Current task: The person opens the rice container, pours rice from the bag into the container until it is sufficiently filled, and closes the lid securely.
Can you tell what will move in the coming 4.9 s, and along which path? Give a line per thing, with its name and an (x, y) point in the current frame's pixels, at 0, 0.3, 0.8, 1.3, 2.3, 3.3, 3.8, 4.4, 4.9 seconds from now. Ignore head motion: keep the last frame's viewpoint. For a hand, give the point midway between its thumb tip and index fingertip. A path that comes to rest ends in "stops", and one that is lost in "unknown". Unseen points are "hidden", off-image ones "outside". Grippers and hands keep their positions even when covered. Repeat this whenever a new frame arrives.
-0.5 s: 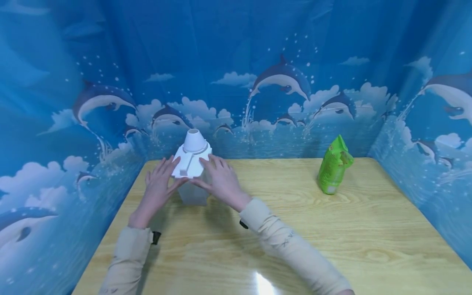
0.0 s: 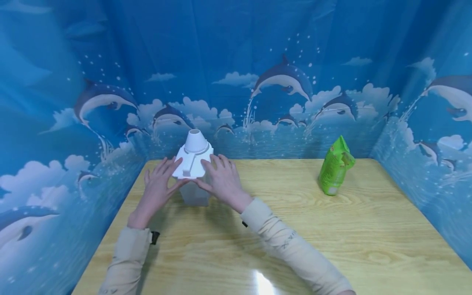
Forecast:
clear plastic rice container with white spouted lid: (195, 170) (196, 171) (199, 172) (202, 172) (212, 172) (222, 172) (227, 171) (234, 172) (239, 172)
left hand: (184, 169) (186, 170) (189, 173) (193, 173) (204, 172) (215, 173) (221, 172) (229, 172) (233, 173)
right hand: (198, 171) (200, 172) (204, 173) (209, 173) (219, 173) (230, 173) (236, 173) (244, 173) (248, 174)

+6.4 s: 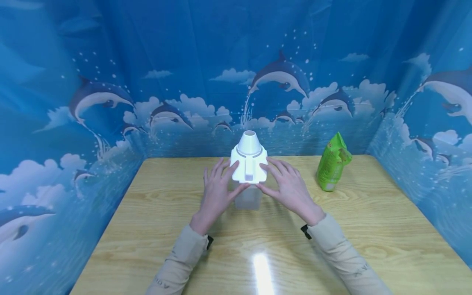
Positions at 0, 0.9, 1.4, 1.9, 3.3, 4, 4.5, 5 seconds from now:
clear plastic rice container with white spouted lid: (249, 172) (253, 174) (256, 176) (258, 178) (259, 184) stops
left hand: (243, 173) (248, 176) (251, 179) (253, 182) (253, 187) (238, 171) (241, 169) (243, 171)
right hand: (259, 175) (265, 178) (268, 180) stops

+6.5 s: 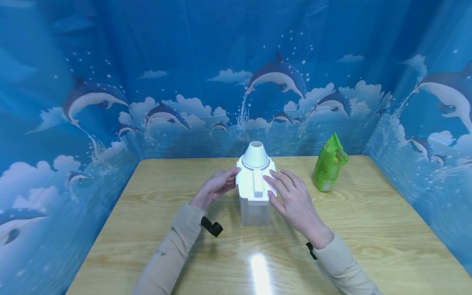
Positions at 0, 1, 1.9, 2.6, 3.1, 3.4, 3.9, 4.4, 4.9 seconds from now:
left hand: (239, 173) (238, 173) (244, 169) (255, 189) stops

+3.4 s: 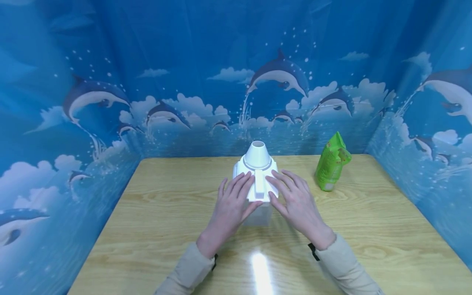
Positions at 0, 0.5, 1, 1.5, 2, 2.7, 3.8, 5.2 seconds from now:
right hand: (268, 186) (270, 184) (277, 166) (276, 171) (273, 175) (270, 175) (273, 171) (277, 158)

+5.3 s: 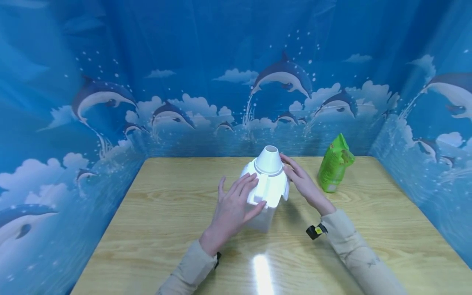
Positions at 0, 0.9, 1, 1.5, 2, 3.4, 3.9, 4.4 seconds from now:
left hand: (261, 192) (251, 185) (249, 184) (244, 180) (241, 180) (236, 181) stops
right hand: (282, 160) (298, 174) (299, 176) (298, 183) (296, 181) (293, 184) stops

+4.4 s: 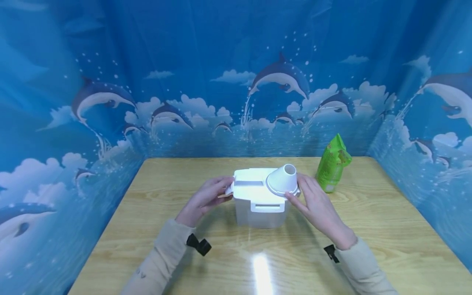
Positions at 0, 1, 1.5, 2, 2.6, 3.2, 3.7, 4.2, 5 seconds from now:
left hand: (233, 180) (233, 168) (256, 181) (260, 186) stops
right hand: (289, 185) (290, 185) (290, 185) (290, 185) (299, 179) (295, 184) (296, 184) (298, 181) (294, 180)

